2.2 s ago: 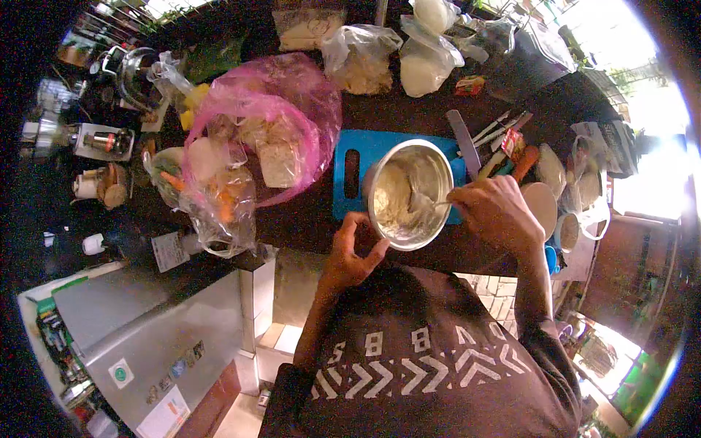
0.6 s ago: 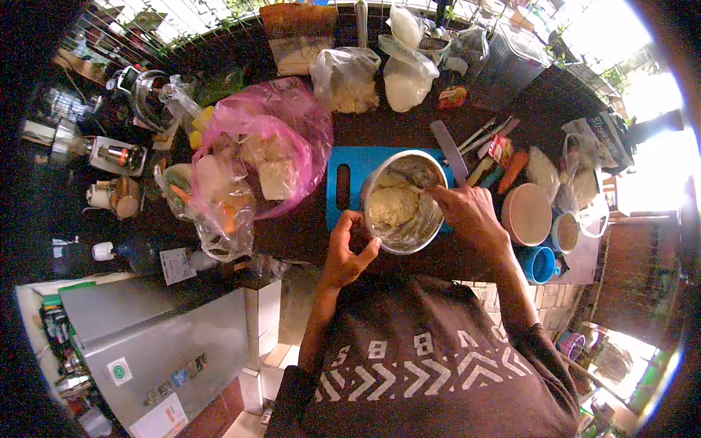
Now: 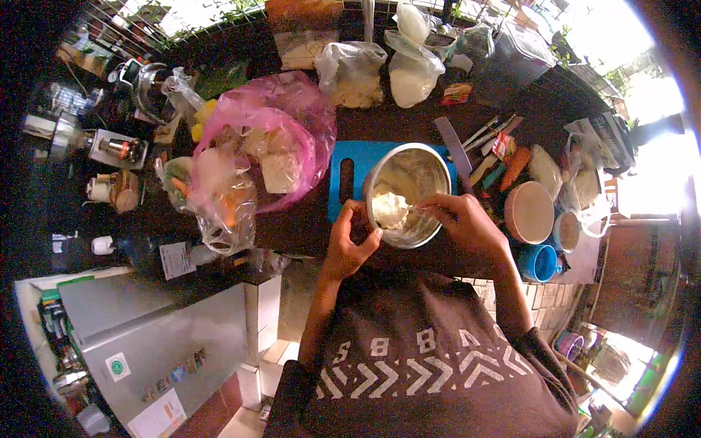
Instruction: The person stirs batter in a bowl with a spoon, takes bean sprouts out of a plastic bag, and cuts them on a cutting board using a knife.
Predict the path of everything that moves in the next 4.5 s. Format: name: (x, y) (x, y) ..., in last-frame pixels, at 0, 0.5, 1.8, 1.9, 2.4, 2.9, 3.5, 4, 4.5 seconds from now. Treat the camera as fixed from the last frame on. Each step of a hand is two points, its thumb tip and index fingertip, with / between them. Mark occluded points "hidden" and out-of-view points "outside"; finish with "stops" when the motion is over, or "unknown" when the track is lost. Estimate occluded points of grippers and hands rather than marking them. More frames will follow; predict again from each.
metal spoon: (410, 208) (424, 186) (420, 190) (417, 193) (426, 181) (404, 201) (420, 189) (408, 208) (402, 196)
right hand: (433, 210)/(427, 207) (464, 195)/(453, 190) (447, 197)/(440, 190) (443, 200)/(437, 192) (443, 186)/(438, 178) (432, 207)/(425, 200) (434, 207)/(428, 196) (422, 251)/(420, 217) (418, 224)/(418, 201)

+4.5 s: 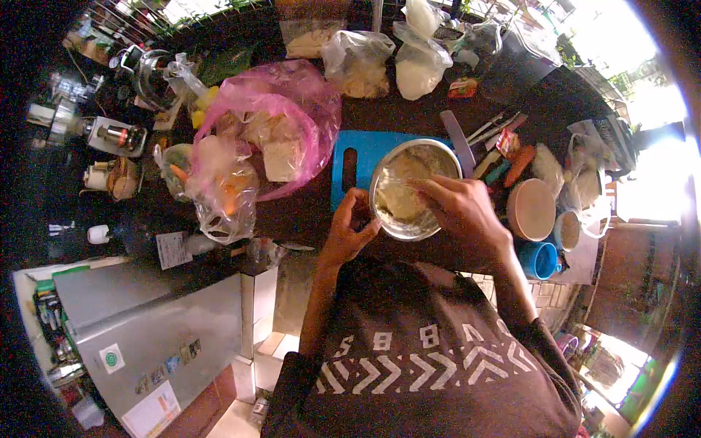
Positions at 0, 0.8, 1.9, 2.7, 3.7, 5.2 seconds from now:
steel mixing bowl with batter: (415, 189) (414, 190) (407, 184) (401, 176) (405, 177) (408, 175)
metal spoon: (407, 186) (417, 180) (419, 193) (419, 186) (418, 189) (425, 155)
left hand: (380, 219)/(370, 201) (381, 221)/(372, 203) (374, 215)/(364, 200) (372, 208)/(359, 189) (376, 208)/(366, 194) (389, 205)/(375, 198)
right hand: (422, 215)/(424, 192) (434, 196)/(426, 184) (442, 199)/(435, 199) (456, 196)/(444, 188) (452, 190)/(444, 185) (452, 174)/(435, 153)

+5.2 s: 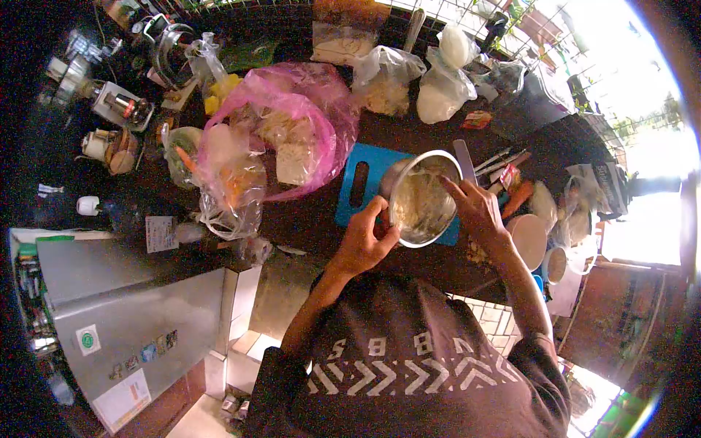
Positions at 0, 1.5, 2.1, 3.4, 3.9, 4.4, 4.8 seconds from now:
steel mixing bowl with batter: (422, 198) (409, 185) (418, 190) (422, 191) (426, 196) (415, 187) (420, 190)
metal spoon: (436, 180) (429, 184) (417, 211) (428, 199) (436, 208) (428, 202) (433, 199)
left hand: (400, 224)/(388, 215) (384, 211)/(371, 199) (395, 219)/(383, 210) stops
right hand: (459, 201)/(447, 180) (458, 200)/(448, 185) (433, 217)/(432, 216) (445, 217)/(444, 214) (449, 224)/(446, 218) (444, 213)/(443, 210) (452, 211)/(452, 212)

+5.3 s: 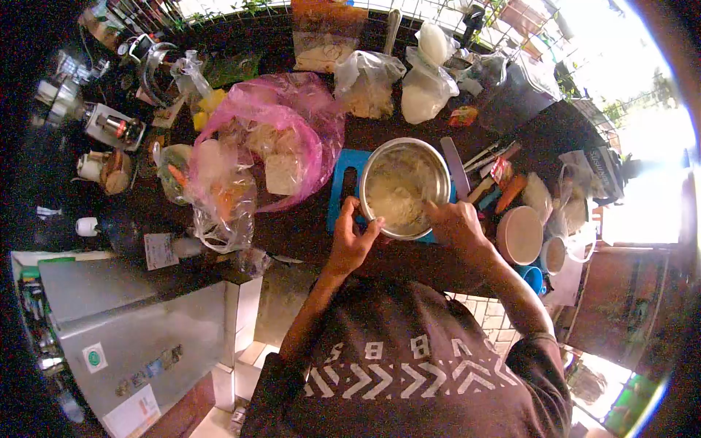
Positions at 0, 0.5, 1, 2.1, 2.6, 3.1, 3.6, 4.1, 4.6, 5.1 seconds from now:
steel mixing bowl with batter: (405, 188) (400, 192) (401, 197) (400, 195) (400, 195) (397, 193) (395, 197) (403, 199) (397, 201) (398, 209)
metal spoon: (421, 199) (411, 207) (398, 219) (405, 197) (387, 219) (394, 224) (407, 216) (404, 187) (391, 218) (404, 199)
left hand: (381, 219)/(369, 209) (370, 213)/(357, 201) (373, 217)/(362, 207) (381, 232)/(374, 212) (384, 243)/(379, 223) (379, 233)/(371, 211) (359, 215)/(353, 203) (363, 198)/(356, 180) (365, 209)/(352, 184) (361, 220)/(343, 189)
right hand: (438, 209)/(434, 204) (441, 218)/(435, 207) (417, 229)/(417, 223) (400, 190)/(400, 187) (388, 218)/(386, 218) (411, 217)/(398, 215) (417, 213)/(409, 211) (413, 191)/(408, 188) (410, 219)/(397, 210) (416, 204)/(403, 201)

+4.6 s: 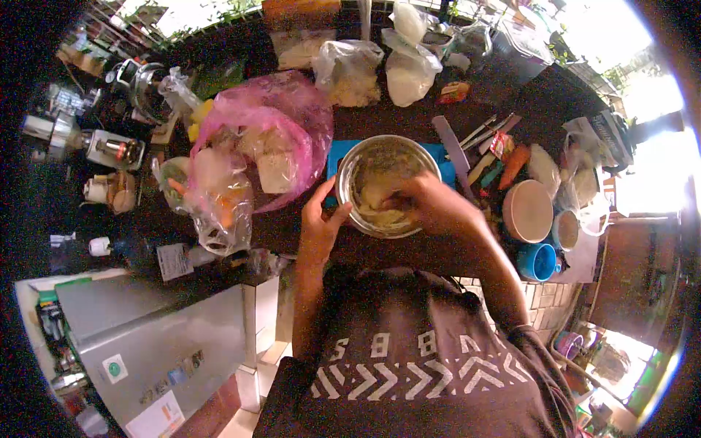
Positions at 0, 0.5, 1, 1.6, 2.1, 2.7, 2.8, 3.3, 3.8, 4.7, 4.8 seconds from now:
steel mixing bowl with batter: (389, 186) (391, 195) (389, 199) (393, 208) (392, 208) (391, 193) (394, 195) (395, 192) (394, 186) (397, 191) (396, 191)
metal spoon: (383, 205) (395, 183) (381, 217) (401, 199) (388, 216) (399, 217) (404, 209) (394, 226) (401, 211) (417, 207) (404, 194)
left hand: (355, 198)/(342, 175) (353, 210)/(334, 181) (362, 222)/(340, 191) (359, 222)/(335, 190) (363, 226)/(347, 204) (378, 225)/(359, 205) (378, 228)/(360, 207) (380, 225)/(359, 201) (385, 227)/(361, 203) (380, 238)/(372, 243) (377, 236)/(372, 243)
right hand: (403, 204)/(390, 196) (407, 188)/(394, 186) (404, 206)/(392, 200) (418, 207)/(402, 201) (414, 211)/(399, 203) (415, 206)/(406, 210) (430, 195)/(417, 201) (413, 228)/(405, 225) (413, 210)/(408, 208) (427, 204)/(422, 203) (420, 198)/(417, 196)

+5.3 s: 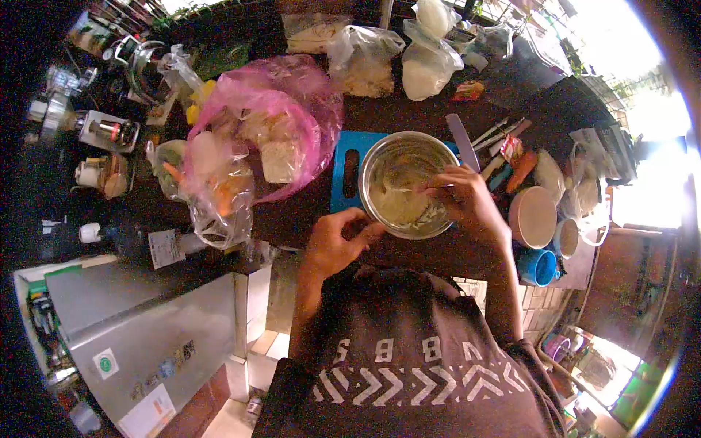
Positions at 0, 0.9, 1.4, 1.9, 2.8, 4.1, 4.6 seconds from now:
steel mixing bowl with batter: (410, 185) (415, 196) (421, 216) (419, 218) (409, 189) (403, 176) (403, 176)
metal spoon: (422, 191) (422, 178) (425, 197) (431, 197) (425, 189) (428, 214) hidden
left hand: (381, 223)/(371, 222) (375, 206)/(365, 205) (386, 224)/(367, 215) (381, 213)/(367, 215) (373, 198)/(362, 204) (371, 224)/(376, 222) (260, 219)/(264, 214)
right hand: (431, 197)/(426, 193) (434, 193)/(427, 186) (435, 200)/(433, 194) (445, 195)/(443, 190) (458, 205)/(448, 196) (448, 236)/(449, 218) (292, 256)/(307, 248)

